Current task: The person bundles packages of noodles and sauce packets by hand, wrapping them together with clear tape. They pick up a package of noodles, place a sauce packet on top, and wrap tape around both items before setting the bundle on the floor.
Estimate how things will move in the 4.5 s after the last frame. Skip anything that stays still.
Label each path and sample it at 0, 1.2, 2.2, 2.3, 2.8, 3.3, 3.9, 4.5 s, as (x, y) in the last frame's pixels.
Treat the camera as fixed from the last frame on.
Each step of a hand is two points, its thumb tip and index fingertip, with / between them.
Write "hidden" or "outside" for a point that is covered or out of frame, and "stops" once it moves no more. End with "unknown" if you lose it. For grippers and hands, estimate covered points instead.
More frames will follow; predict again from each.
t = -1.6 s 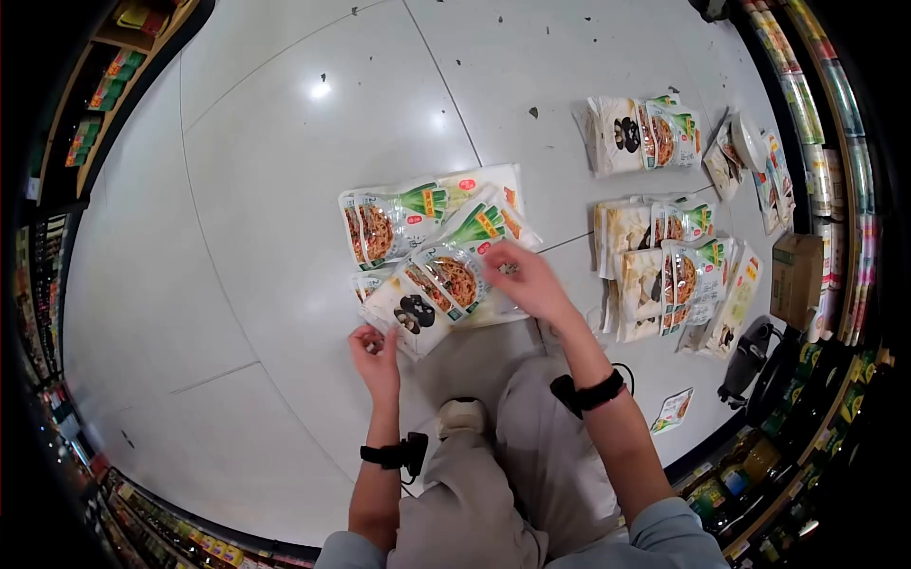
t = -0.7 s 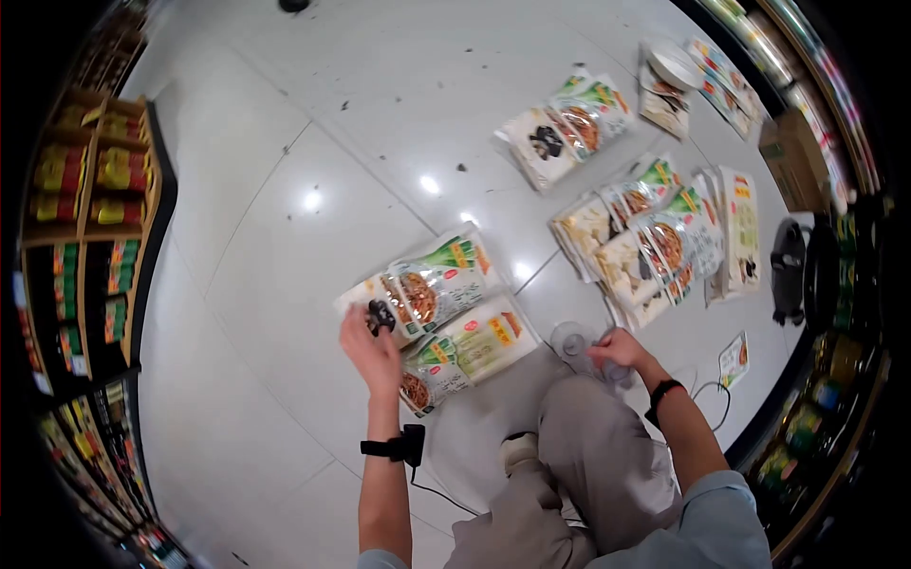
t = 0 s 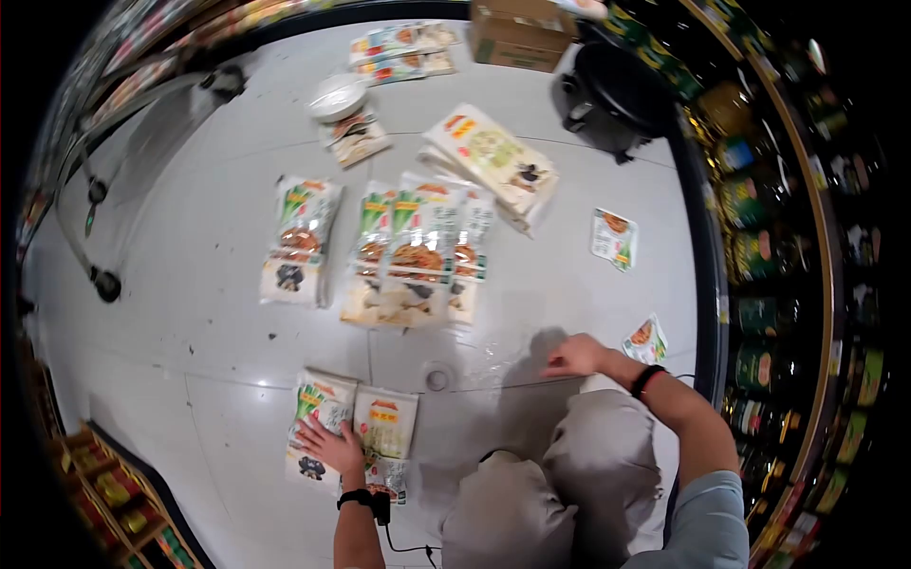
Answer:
clear tape roll: hidden (623, 343) (622, 339) (623, 324) (629, 268) hidden hidden hidden
white panda noodle package: hidden (537, 245) (583, 331) (587, 337) (591, 311) stops
scallion sauce packet: (613, 238) (613, 238) (613, 238) (613, 238) (609, 228) (625, 350) (607, 343) (598, 343)
scallion sauce packet: (645, 341) (645, 341) (645, 341) (645, 341) (645, 341) (645, 341) (636, 344) (719, 452)
left hand: (341, 419)/(307, 411) (543, 236)/(525, 220) (558, 370)/(543, 358) (569, 381)/(558, 368) (558, 365)/(554, 354) (602, 346)/(602, 330) (586, 354)/(598, 330) (570, 362)/(589, 344)
right hand: (547, 373)/(560, 363) (605, 317)/(609, 331) (607, 315)/(610, 331) (618, 293)/(616, 303) (629, 243)/(630, 239) (648, 327)/(645, 318) (650, 349)/(655, 345) (721, 458)/(721, 455)

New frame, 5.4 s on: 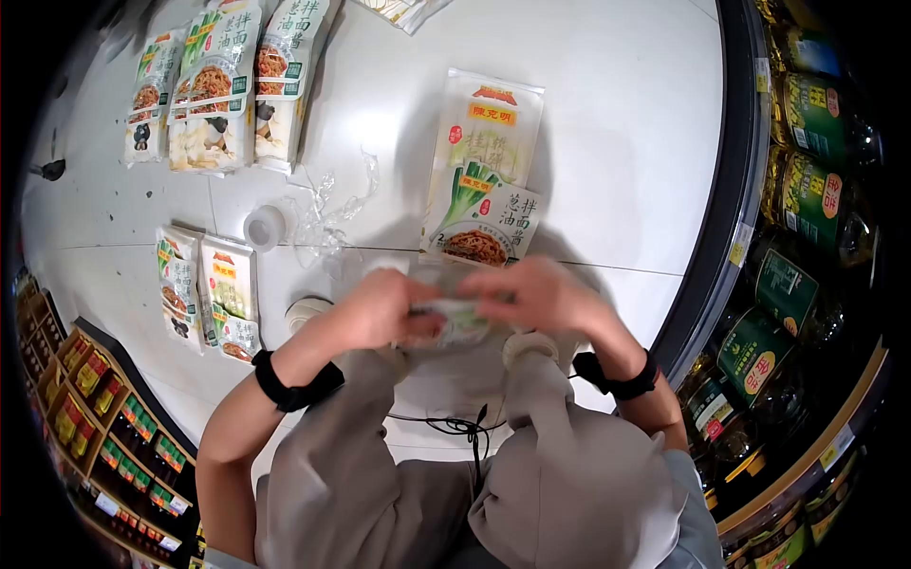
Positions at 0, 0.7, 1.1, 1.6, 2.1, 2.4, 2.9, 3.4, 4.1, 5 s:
clear tape roll: hidden (523, 279) (536, 278) (527, 250) (531, 254) (559, 249) (535, 276) (521, 270) (586, 254) hidden
scallion sauce packet: (483, 219) (483, 219) (483, 219) (476, 255) (471, 262) (475, 262) (475, 262) (475, 262) (475, 262) (462, 265)
scallion sauce packet: (453, 319) (504, 204) (516, 203) (492, 203) (494, 211) (504, 205) (504, 205) (504, 205) (504, 205) (474, 213)
left hand: (430, 319)/(448, 286) (439, 219)/(432, 211) (487, 248)/(516, 212) (431, 210)/(415, 210) (432, 218)/(417, 221) (426, 202)/(410, 204) (525, 267)/(502, 262) (499, 261)/(494, 256) (355, 228)/(404, 225) (417, 213)/(423, 190)
right hand: (498, 313)/(480, 301) (517, 230)/(517, 241) (521, 227)/(536, 244) (516, 221)/(518, 210) (517, 230)/(520, 215) (555, 221)/(557, 216) (556, 235)/(551, 227) (537, 228)/(540, 224) (571, 256)/(571, 244) (531, 215)/(531, 207)

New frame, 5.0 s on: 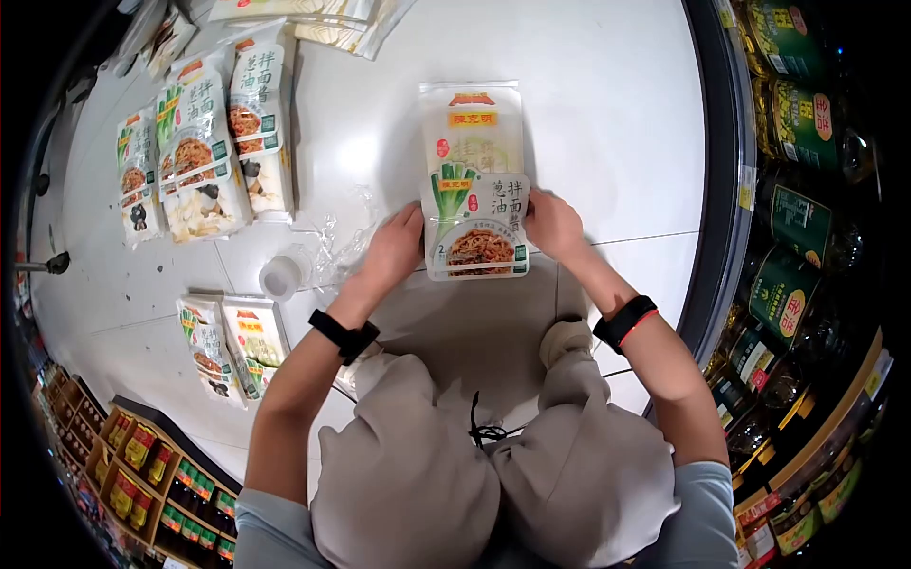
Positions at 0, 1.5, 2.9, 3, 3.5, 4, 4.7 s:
clear tape roll: hidden (552, 271) (496, 251) (495, 254) (508, 270) (509, 264) (511, 254)
white panda noodle package: (474, 166) (484, 178) (489, 191) (491, 191) (515, 199) (529, 210) (543, 164)
scallion sauce packet: (478, 272) (468, 291) hidden hidden hidden hidden hidden
scallion sauce packet: (477, 220) (472, 228) (424, 192) (429, 192) (460, 191) (488, 191) (516, 136)
left hand: (422, 232)/(423, 209) (409, 220)/(419, 217) (449, 217)/(459, 214) (447, 215)/(459, 212) (475, 217)/(479, 210) (485, 238)/(494, 237) (464, 164)/(452, 165)
right hand: (534, 208)/(532, 200) (531, 240)/(509, 231) (480, 238)/(477, 217) (488, 262)/(483, 243) (498, 264)/(495, 257) (511, 279)/(513, 278) (492, 227)/(492, 227)

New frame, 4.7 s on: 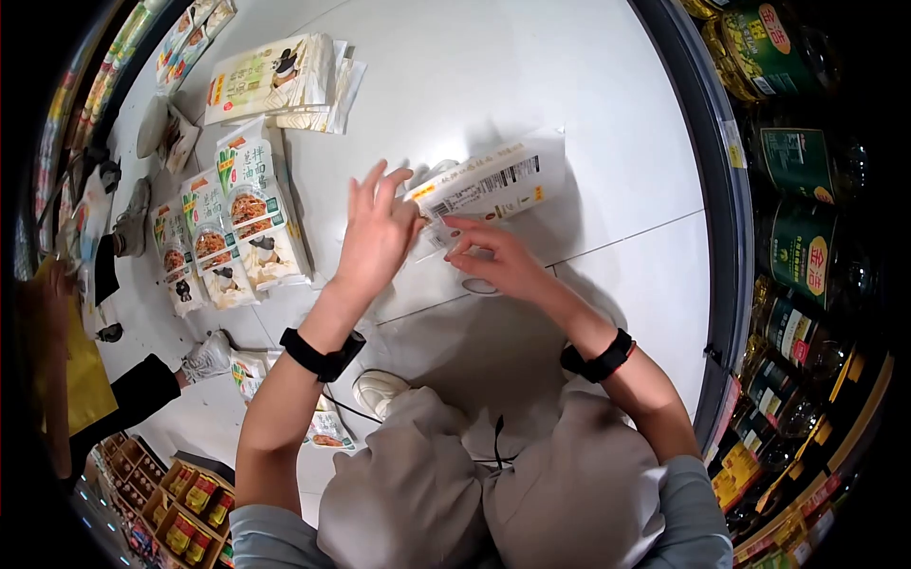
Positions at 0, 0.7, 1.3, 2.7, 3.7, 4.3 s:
clear tape roll: (481, 279) (516, 316) (484, 302) (507, 267) (512, 298) hidden
white panda noodle package: (487, 189) (485, 229) (459, 225) (423, 205) (453, 249) (453, 250)
scallion sauce packet: (434, 176) hidden hidden (437, 251) hidden hidden
left hand: (411, 209)/(400, 214) (424, 237)/(419, 246) (438, 266)/(433, 265) (426, 276)/(421, 260) (418, 284)/(430, 272) (455, 301)/(438, 277)
right hand: (458, 258)/(459, 258) (503, 285)/(504, 271) (455, 272)/(462, 264) (469, 247)/(476, 248) (468, 271)/(471, 228) (475, 288)/(497, 225)

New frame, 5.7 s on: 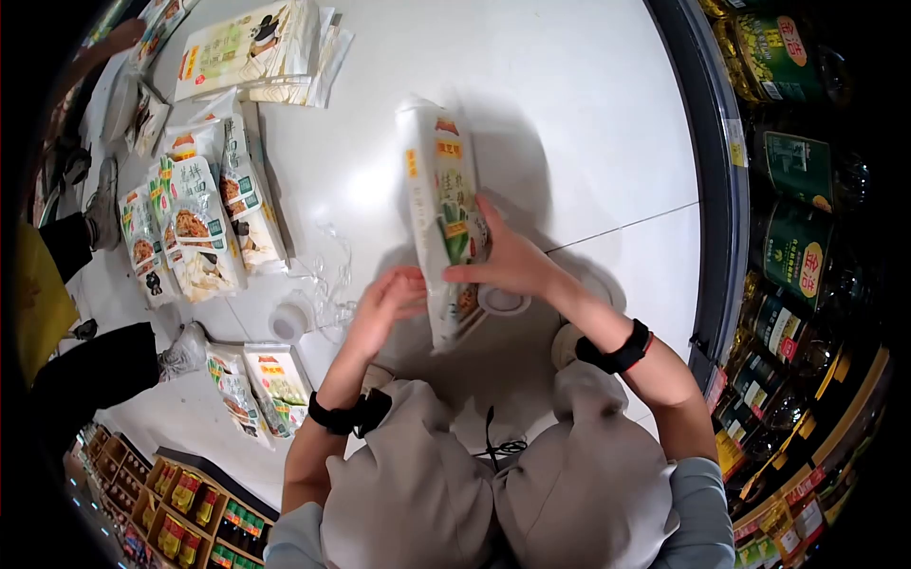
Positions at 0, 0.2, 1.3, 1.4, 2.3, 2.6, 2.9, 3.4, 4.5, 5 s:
clear tape roll: (504, 296) (496, 296) (542, 262) (515, 280) (540, 294) (547, 286) (532, 284) (568, 290) (558, 288) (487, 290)
white panda noodle package: (440, 220) (430, 222) (436, 218) (455, 240) (464, 231) (466, 240) (479, 231) (472, 226) (473, 216) (459, 208)
scallion sauce packet: hidden hidden (450, 329) (441, 364) hidden hidden hidden hidden (467, 321) hidden
scallion sauce packet: (461, 263) (451, 261) (437, 260) (443, 281) hidden hidden hidden hidden (468, 260) (426, 251)
left hand: (414, 277)/(418, 269) (443, 292)/(430, 267) (399, 270)/(409, 241) (408, 286)/(425, 260) (433, 289)/(437, 272) (417, 287)/(433, 277) (411, 275)/(448, 272) (414, 273)/(453, 271) (425, 266)/(437, 275) (418, 256)/(450, 256)
right hand: (451, 275)/(490, 194) (445, 281)/(479, 199) (513, 240)/(515, 235) (468, 255)/(460, 224) (503, 267)/(520, 230) (528, 270)/(520, 249) (505, 245)/(498, 223) (545, 264)/(547, 261) (539, 270)/(543, 265) (462, 238)/(449, 208)

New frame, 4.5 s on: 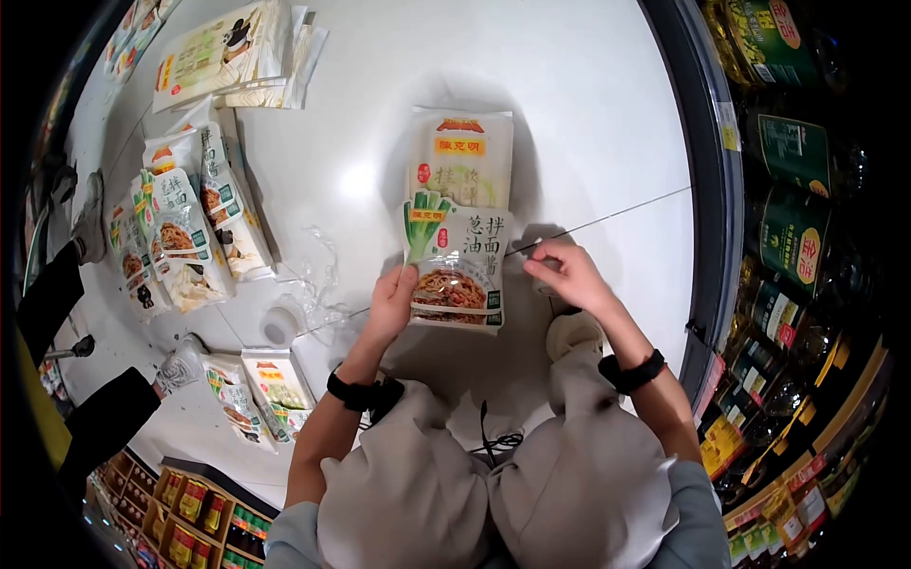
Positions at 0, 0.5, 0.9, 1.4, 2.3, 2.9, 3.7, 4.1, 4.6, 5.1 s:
clear tape roll: (548, 282) (474, 288) (490, 290) (550, 252) (537, 261) (528, 267) (493, 286) (509, 281) (627, 273) (442, 307)
white panda noodle package: (458, 211) (442, 205) (429, 223) (426, 229) (432, 209) (435, 211) (424, 224) (415, 236) (317, 219) (350, 195)
scallion sauce packet: (455, 256) (410, 251) hidden hidden (440, 256) (441, 256) hidden hidden hidden hidden
left hand: (412, 265)/(425, 273) (403, 256)/(435, 254) (437, 300)/(429, 268) (397, 293)/(407, 271) (424, 277)/(429, 262) (393, 261)/(420, 263) (436, 291)/(448, 294) (406, 277)/(410, 266) (317, 256)/(320, 248) (384, 261)/(356, 249)
right hand: (528, 264)/(533, 258) (445, 237)/(432, 205) (435, 258)/(474, 194) (524, 246)/(521, 231) (465, 262)/(489, 185) (505, 249)/(512, 245) (460, 257)/(442, 222) (466, 262)/(460, 246) (612, 252)/(604, 242) (425, 290)/(404, 236)

